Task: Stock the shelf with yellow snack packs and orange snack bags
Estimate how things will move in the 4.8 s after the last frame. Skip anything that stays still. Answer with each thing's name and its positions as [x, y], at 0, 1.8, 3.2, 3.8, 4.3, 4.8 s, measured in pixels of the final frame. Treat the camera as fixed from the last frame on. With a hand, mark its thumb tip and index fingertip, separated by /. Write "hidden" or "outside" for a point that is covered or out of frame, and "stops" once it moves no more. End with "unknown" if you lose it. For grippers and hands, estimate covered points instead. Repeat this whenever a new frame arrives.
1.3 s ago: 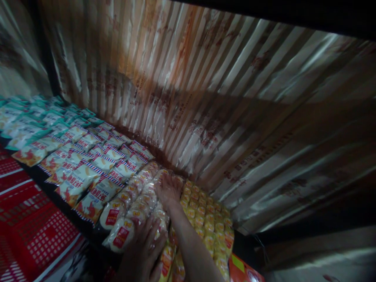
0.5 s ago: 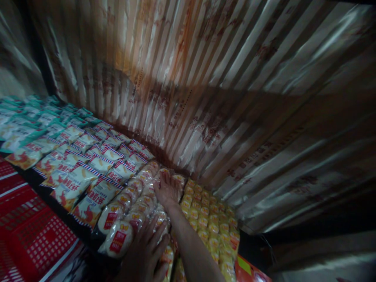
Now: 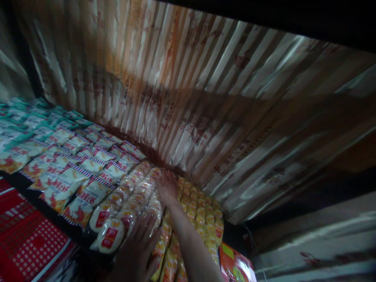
left hand: [151, 249]/[161, 231] [142, 262]/[155, 243] [140, 258]/[152, 239] [141, 255]/[151, 237] [143, 258]/[153, 237] [165, 276]/[170, 247]
right hand: [160, 177]/[163, 171] [152, 181]/[157, 174] [153, 178]/[160, 173] [154, 177]/[161, 172] [169, 177]/[174, 171] [199, 228]/[200, 213]

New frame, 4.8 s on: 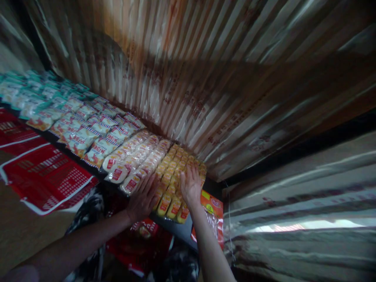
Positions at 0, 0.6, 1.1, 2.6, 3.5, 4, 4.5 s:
left hand: [156, 196]/[161, 181] [163, 198]/[165, 184] [165, 209]/[171, 192] [166, 206]/[172, 191] [168, 195]/[176, 183] stops
right hand: [184, 173]/[187, 165] [185, 200]/[190, 189] [179, 206]/[186, 194] [177, 203]/[189, 193] [171, 158]/[175, 152] [170, 155]/[174, 150] [170, 155]/[172, 149]

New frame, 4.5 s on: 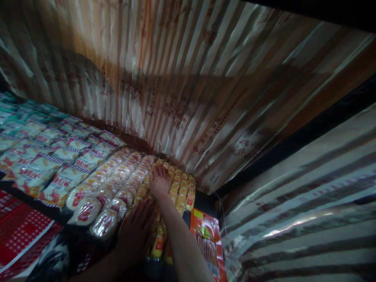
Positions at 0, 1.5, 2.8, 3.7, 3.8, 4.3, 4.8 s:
left hand: [151, 228]/[158, 210] [148, 230]/[157, 214] [158, 241]/[168, 224] [184, 205]/[185, 193] [184, 199]/[185, 189] [180, 193]/[180, 183] [179, 193]/[180, 184]
right hand: [152, 173]/[155, 166] [157, 165]/[162, 159] [173, 218]/[177, 205] [202, 197]/[200, 191] [201, 193]/[200, 188] [194, 186]/[194, 181] [190, 184]/[192, 180]

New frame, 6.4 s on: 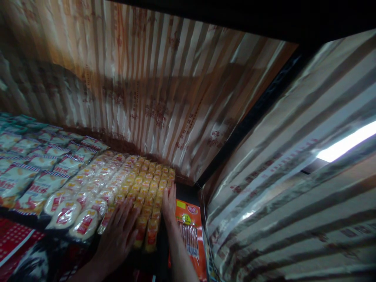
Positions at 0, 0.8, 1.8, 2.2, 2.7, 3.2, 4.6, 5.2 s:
left hand: [134, 227]/[140, 209] [131, 237]/[136, 218] [130, 234]/[132, 214] [130, 232]/[131, 211] [115, 237]/[118, 217] [106, 233]/[108, 213] [105, 239]/[108, 219] [111, 235]/[111, 218]
right hand: [166, 190]/[172, 182] [165, 217]/[175, 205] [154, 221]/[163, 207] [150, 220]/[161, 205] [140, 220]/[160, 205] stops

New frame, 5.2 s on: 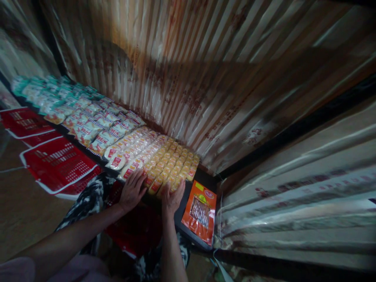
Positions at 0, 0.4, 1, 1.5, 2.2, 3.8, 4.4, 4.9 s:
left hand: [145, 187]/[146, 175] [145, 185]/[148, 174] [154, 190]/[157, 177] [156, 188]/[159, 175] [166, 192]/[169, 182] [168, 191]/[174, 180] [169, 195]/[174, 182] [168, 195]/[174, 182]
right hand: [169, 185]/[182, 181] [169, 184]/[183, 180] [169, 185]/[182, 180] [170, 184]/[183, 179] [172, 186]/[182, 181] [175, 175]/[180, 171] [180, 173]/[185, 169] [180, 171]/[184, 167]

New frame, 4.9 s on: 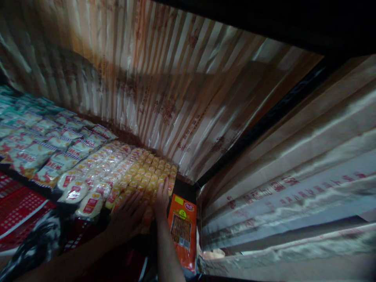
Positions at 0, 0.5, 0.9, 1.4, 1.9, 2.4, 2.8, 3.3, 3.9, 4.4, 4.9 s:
left hand: [142, 220]/[148, 203] [143, 221]/[149, 203] [144, 221]/[149, 202] [145, 221]/[149, 201] [139, 220]/[145, 202] [93, 217]/[96, 202] [92, 212]/[96, 198] [97, 205]/[99, 191] [97, 207]/[95, 193] [92, 200]/[84, 186] [94, 194]/[89, 179]
right hand: [155, 186]/[160, 181] [163, 178]/[165, 171] [159, 174]/[161, 169] [150, 169]/[153, 165] [159, 186]/[162, 176] [141, 216]/[155, 202] stops

